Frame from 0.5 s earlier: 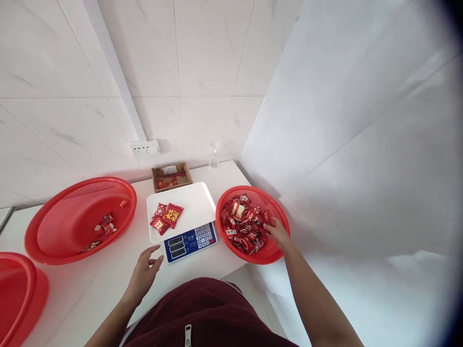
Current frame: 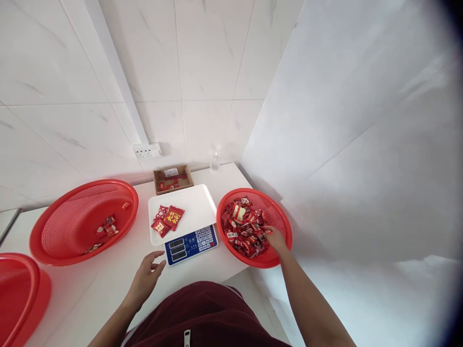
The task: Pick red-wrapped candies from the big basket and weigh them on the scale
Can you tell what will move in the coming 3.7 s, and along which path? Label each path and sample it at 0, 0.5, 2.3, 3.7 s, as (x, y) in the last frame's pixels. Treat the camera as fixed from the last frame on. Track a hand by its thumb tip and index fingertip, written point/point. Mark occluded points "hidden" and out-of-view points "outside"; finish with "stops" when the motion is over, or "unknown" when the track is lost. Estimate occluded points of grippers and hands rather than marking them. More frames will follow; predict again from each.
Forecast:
red packet with cream label: hidden (240, 228) (165, 260) hidden
left hand: (167, 259)/(165, 253) (177, 263)/(177, 257) (165, 259)/(165, 260) (182, 288)/(182, 293)

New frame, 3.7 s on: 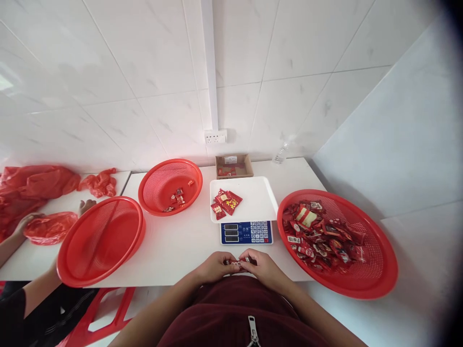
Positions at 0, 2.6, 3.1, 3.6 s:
dark red candy bar with white lettering: (236, 262) (231, 253) (219, 222) hidden
left hand: (243, 268)/(240, 271) (232, 256)/(228, 258) (224, 224)/(220, 222) (225, 219)/(229, 215)
right hand: (243, 263)/(238, 261) (315, 229)/(311, 227) (296, 234)/(295, 232) (297, 235)/(295, 233)

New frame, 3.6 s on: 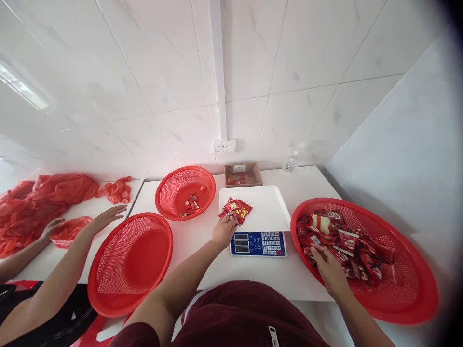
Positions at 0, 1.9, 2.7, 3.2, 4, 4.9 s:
red packet with large yellow characters: (242, 211) (242, 211) (246, 208) (240, 192) (198, 213) (198, 213)
red plastic mesh basket: (132, 263) (173, 219) (176, 225) stops
left hand: (235, 228)/(238, 224) (157, 235)/(146, 229) (249, 216)/(243, 202) (239, 198)/(239, 193) (223, 214)/(229, 208) (227, 230)/(229, 225)
right hand: (311, 247)/(309, 245) (311, 247)/(310, 246) (311, 247)/(309, 246) (311, 247)/(309, 246) (314, 249)/(310, 245) (340, 265)/(339, 256)

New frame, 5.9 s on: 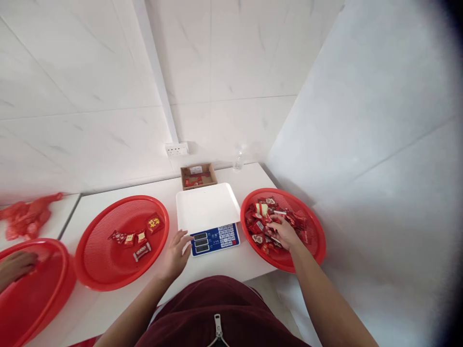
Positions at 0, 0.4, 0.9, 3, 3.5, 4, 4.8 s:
small red candy: hidden (197, 213) (187, 209) stops
dark red and white candy: (273, 221) (209, 208) (199, 207) stops
left hand: (189, 244)/(193, 240) (181, 253)/(187, 247) (179, 253)/(185, 247) (195, 250)/(196, 240) (196, 250)/(198, 241) (193, 251)/(196, 243) (197, 244)/(197, 226)
right hand: (268, 224)/(269, 219) (206, 217)/(203, 208) (204, 210)/(207, 203) (271, 241)/(274, 233) unknown

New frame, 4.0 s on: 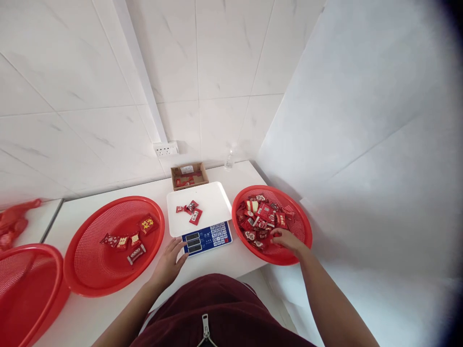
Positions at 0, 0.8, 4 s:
left hand: (185, 253)/(187, 245) (188, 246)/(188, 228) (186, 258)/(190, 250)

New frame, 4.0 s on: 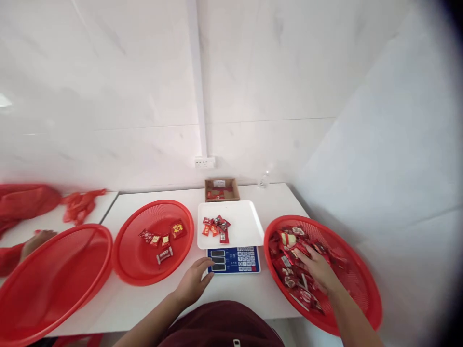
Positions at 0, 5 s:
left hand: (211, 274)/(216, 266) (202, 264)/(203, 252)
right hand: (293, 249)/(289, 245) (315, 268)/(312, 265)

